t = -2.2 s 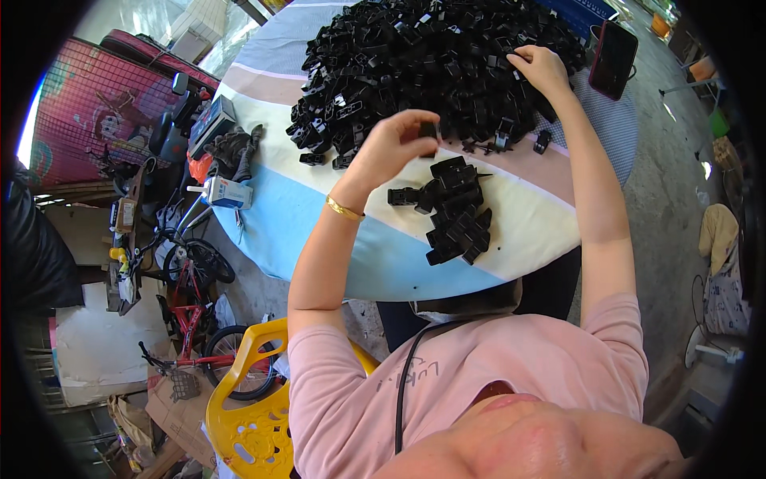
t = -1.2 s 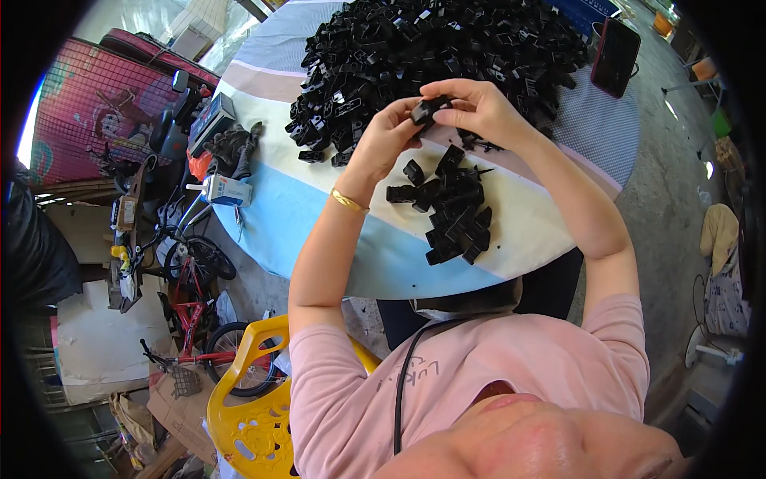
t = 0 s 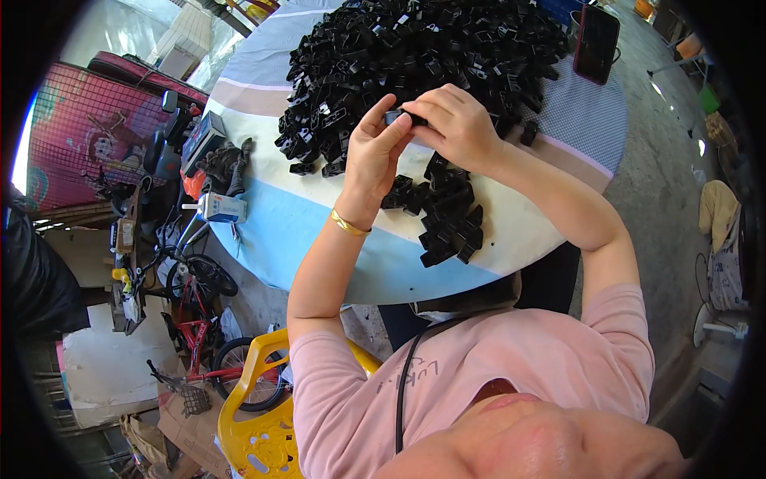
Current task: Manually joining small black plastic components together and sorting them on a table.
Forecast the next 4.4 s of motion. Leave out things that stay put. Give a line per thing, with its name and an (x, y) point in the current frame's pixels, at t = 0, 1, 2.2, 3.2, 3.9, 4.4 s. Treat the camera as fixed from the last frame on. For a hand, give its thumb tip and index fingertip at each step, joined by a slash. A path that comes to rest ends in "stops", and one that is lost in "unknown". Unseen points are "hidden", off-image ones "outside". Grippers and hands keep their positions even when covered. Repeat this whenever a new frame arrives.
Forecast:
left hand: (400, 117)/(395, 97) (407, 116)/(404, 99) (394, 104)/(411, 104) (425, 131)/(413, 112) (441, 203)/(449, 176) (376, 140)/(367, 122)
right hand: (418, 124)/(411, 103) (418, 123)/(411, 100) (439, 111)/(430, 89) (443, 125)/(429, 112) (438, 110)/(433, 107) (416, 151)/(416, 131)

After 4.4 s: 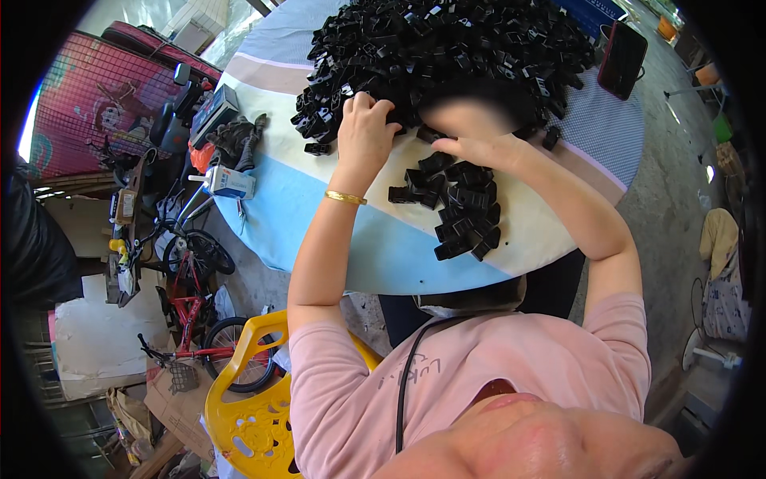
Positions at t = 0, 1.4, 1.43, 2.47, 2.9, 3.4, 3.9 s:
black plastic clip: hidden (428, 110) (428, 109) (531, 228) stops
black plastic clip: hidden hidden hidden (467, 55) (424, 113) (420, 112) (418, 116)
left hand: (396, 128)/(389, 108) (421, 113)/(418, 99) (422, 112)/(417, 99) (399, 136)/(394, 123) (429, 130)/(407, 115) (427, 129)/(415, 107) (405, 111)/(407, 96)
right hand: (436, 142)/(437, 123) (447, 124)/(439, 95) (445, 124)/(439, 96) (463, 67)/(461, 51) (444, 121)/(425, 92) (437, 123)/(426, 97) (426, 130)/(413, 104)

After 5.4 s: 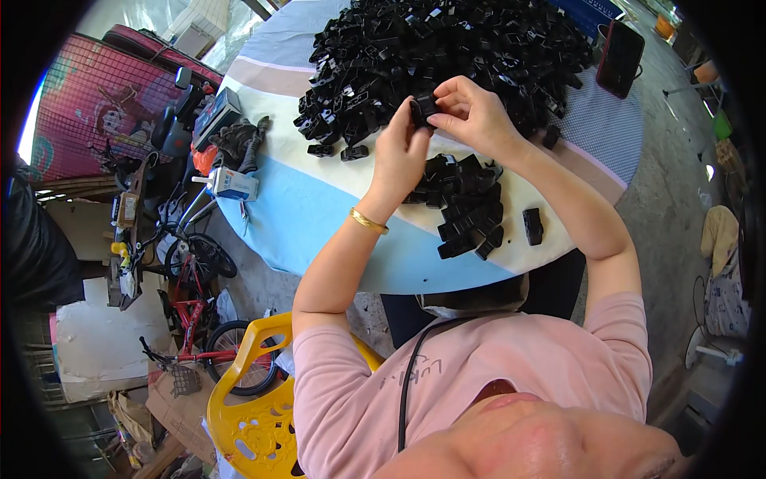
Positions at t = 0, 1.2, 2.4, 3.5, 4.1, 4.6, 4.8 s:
black plastic clip: (424, 110) (437, 161) hidden hidden hidden hidden hidden
black plastic clip: hidden (540, 80) (433, 102) hidden hidden hidden hidden
black plastic clip: hidden hidden hidden (425, 20) (436, 98) (433, 95) (427, 98)
small black plastic piece: hidden hidden hidden hidden (415, 121) (427, 143) (427, 143)
left hand: (423, 124)/(416, 99) (438, 167)/(436, 154) (415, 105)/(420, 95) (424, 123)/(411, 108) (432, 122)/(423, 99) (419, 108)/(423, 99) (427, 115)/(428, 100)
right hand: (433, 119)/(438, 98) (538, 94)/(529, 67) (443, 112)/(435, 87) (424, 28)/(425, 7) (445, 103)/(438, 85) (440, 103)/(435, 84) (437, 112)/(432, 90)

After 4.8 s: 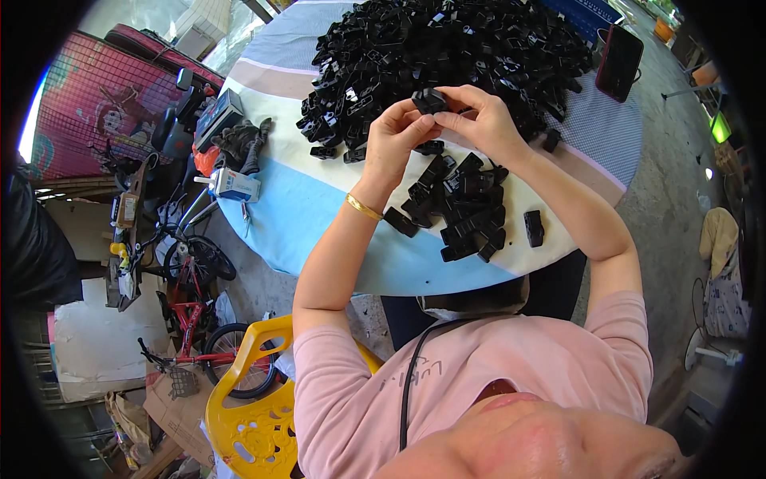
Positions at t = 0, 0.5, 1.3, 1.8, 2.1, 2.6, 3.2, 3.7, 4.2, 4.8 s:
small black plastic piece: (430, 147) (430, 147) (430, 147) (429, 129) (429, 129) (426, 110) (427, 121) hidden hidden hidden
black plastic clip: hidden hidden hidden (466, 64) (438, 109) (437, 109) (435, 124) (487, 161) (533, 201) (533, 201)
small black plastic piece: hidden hidden hidden hidden hidden hidden hidden hidden (440, 123) (432, 104)
left hand: (429, 118)/(430, 104) (431, 123)/(428, 106) (473, 209)/(479, 174) (433, 138)/(434, 123) (414, 107)/(435, 118) (432, 121)/(432, 107) (440, 135)/(436, 103) (437, 133)/(440, 114) (430, 133)/(436, 119) (433, 117)/(431, 107)
right hand: (439, 116)/(434, 93) (443, 120)/(434, 95) (484, 51)/(480, 27) (468, 75)/(458, 52) (447, 121)/(432, 97) (445, 120)/(439, 98) (476, 70)/(472, 56) (507, 69)/(496, 51) (495, 66)/(497, 57) (475, 57)/(470, 50)

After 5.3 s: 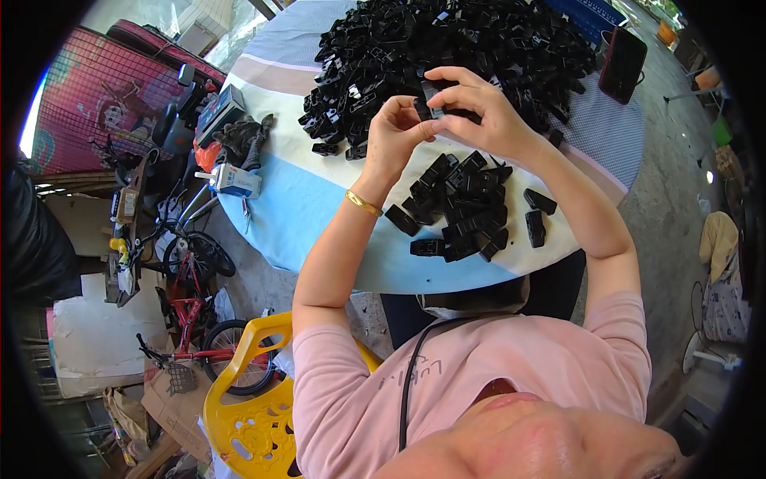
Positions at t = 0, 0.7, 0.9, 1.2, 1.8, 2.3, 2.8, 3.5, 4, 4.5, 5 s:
black plastic clip: (433, 101) (418, 112) (430, 118) hidden hidden hidden hidden hidden hidden hidden hidden
black plastic clip: hidden hidden hidden hidden (438, 80) (427, 105) (448, 150) hidden hidden hidden hidden
small black plastic piece: hidden hidden hidden hidden (416, 102) (414, 101) (445, 150) hidden hidden hidden hidden
black plastic clip: hidden hidden hidden hidden hidden hidden hidden (496, 57) (440, 89) (432, 86) (425, 106)
small black plastic piece: hidden hidden hidden hidden hidden hidden hidden (443, 121) (431, 105) (427, 87) (423, 105)
left hand: (441, 123)/(426, 109) (423, 111)/(420, 95) (441, 132)/(437, 102) (485, 197)/(490, 166) (419, 111)/(419, 96) (421, 110)/(417, 91) (452, 167)/(454, 137) (440, 125)/(441, 112) (417, 91)/(433, 91) (427, 97)/(427, 82) (425, 97)/(423, 82)
right hand: (454, 111)/(439, 106) (430, 124)/(417, 90) (442, 88)/(434, 63) (430, 106)/(425, 88) (447, 91)/(441, 75) (435, 119)/(429, 92) (492, 57)/(494, 49) (495, 61)/(490, 46) (450, 96)/(439, 79) (446, 96)/(443, 79) (467, 69)/(464, 55)

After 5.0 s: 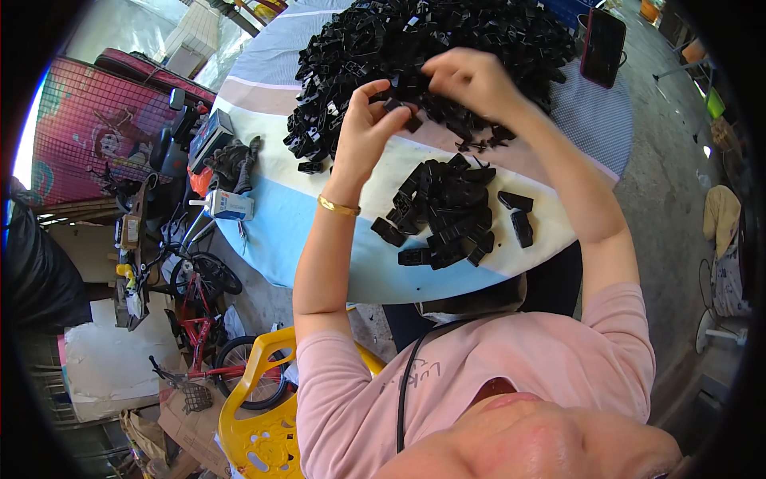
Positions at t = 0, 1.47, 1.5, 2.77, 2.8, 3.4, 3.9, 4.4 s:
black plastic clip: hidden (428, 81) (427, 82) hidden hidden (444, 149) stops
black plastic clip: hidden hidden hidden (491, 68) (492, 67) (458, 82) (427, 98) (420, 96)
small black plastic piece: hidden hidden hidden hidden hidden (433, 99) (413, 102) (415, 96)
left hand: (402, 106)/(399, 90) (419, 112)/(423, 98) (416, 110)/(419, 96) (437, 145)/(433, 131) (440, 147)/(437, 134) (435, 110)/(435, 95) (407, 102)/(413, 101) (409, 103)/(416, 96)
right hand: (443, 72)/(440, 58) (434, 85)/(426, 54) (434, 87)/(425, 59) (483, 66)/(488, 54) (484, 69)/(487, 56) (456, 74)/(447, 61) (445, 101)/(427, 98) (437, 100)/(418, 70)

